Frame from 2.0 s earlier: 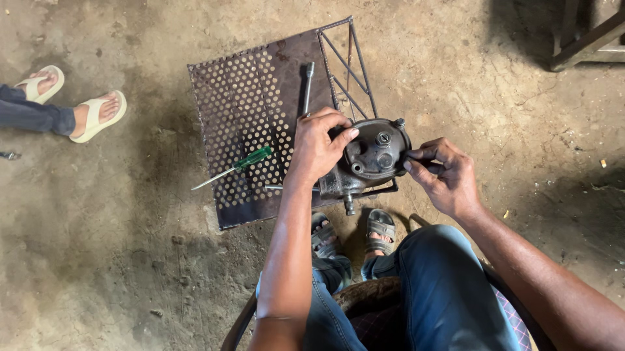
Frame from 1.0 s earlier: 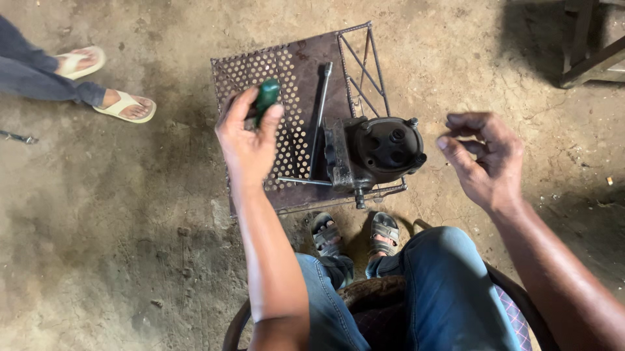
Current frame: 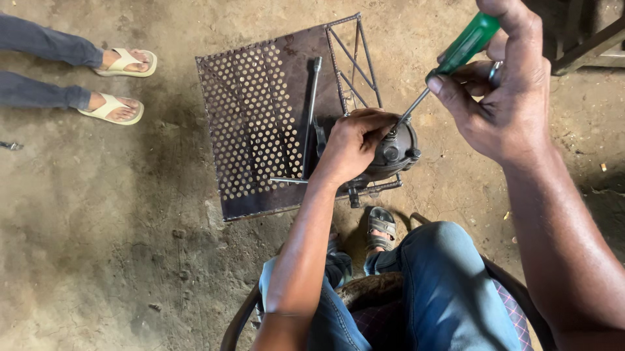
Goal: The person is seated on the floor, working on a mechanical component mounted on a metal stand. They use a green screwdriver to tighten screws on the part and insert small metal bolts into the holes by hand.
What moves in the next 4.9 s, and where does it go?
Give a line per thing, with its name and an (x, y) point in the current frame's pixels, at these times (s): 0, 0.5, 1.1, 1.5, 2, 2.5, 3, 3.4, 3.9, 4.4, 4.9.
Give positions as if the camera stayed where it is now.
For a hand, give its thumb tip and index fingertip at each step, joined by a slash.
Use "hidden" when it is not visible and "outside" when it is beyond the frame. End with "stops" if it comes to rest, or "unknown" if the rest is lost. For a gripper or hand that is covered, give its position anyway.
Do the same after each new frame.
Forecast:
green-handled screwdriver: (439, 73) (439, 77) (423, 68) (427, 81) (434, 75) (436, 77) (431, 73) (425, 72) (422, 83) (431, 75) (432, 72)
left hand: (384, 128)/(398, 117) (392, 149)/(393, 113) (395, 164)/(390, 120) (393, 159)/(386, 121) (393, 150)/(386, 122) (391, 149)/(375, 126) (388, 147)/(376, 125) (385, 148)/(369, 137) (382, 147)/(369, 133) stops
right hand: (440, 70)/(494, 10) (457, 40)/(478, 18) outside/(434, 20) outside/(463, 54) (496, 12)/(460, 52) outside/(469, 39) (470, 8)/(445, 22) (447, 25)/(454, 14) (434, 39)/(444, 21) (452, 25)/(462, 14) (454, 29)/(469, 10)

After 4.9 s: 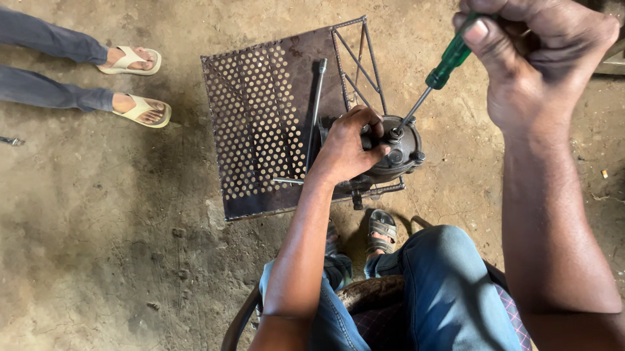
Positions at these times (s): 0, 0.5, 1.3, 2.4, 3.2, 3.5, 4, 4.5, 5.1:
left hand: (385, 149)/(374, 135) (385, 151)/(375, 135) (386, 152)/(376, 136) (392, 153)/(390, 126) (393, 154)/(389, 125) (393, 155)/(390, 127) (393, 155)/(390, 126) (394, 154)/(391, 126) (398, 146)/(391, 128)
right hand: (460, 34)/(476, 16) (453, 39)/(472, 20) (448, 39)/(467, 22) (454, 40)/(475, 18) (455, 41)/(474, 21) (460, 46)/(476, 26) (459, 42)/(471, 18) (457, 45)/(475, 28) (449, 51)/(467, 26)

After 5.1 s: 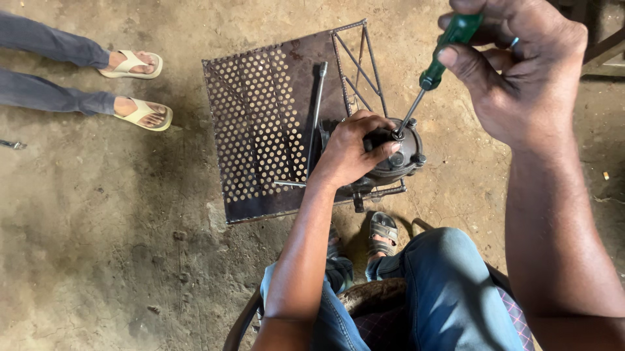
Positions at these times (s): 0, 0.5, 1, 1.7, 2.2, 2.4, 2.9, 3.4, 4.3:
green-handled screwdriver: (431, 78) (438, 85) (457, 51) (281, 109) (295, 111) stops
left hand: (399, 146)/(391, 129) (398, 143)/(394, 127) (404, 145)/(393, 127) (390, 141)/(393, 140) (389, 155)/(399, 125) (402, 152)/(397, 117) (387, 135)/(388, 111) (386, 148)/(393, 132) (395, 146)/(385, 139)
right hand: (449, 51)/(468, 26) (447, 70)/(483, 35) (473, 53)/(502, 25) (276, 73)/(288, 62) (300, 88)/(303, 76) (323, 77)/(320, 60) (402, 147)/(401, 127) (388, 160)/(406, 124) (392, 160)/(405, 134)

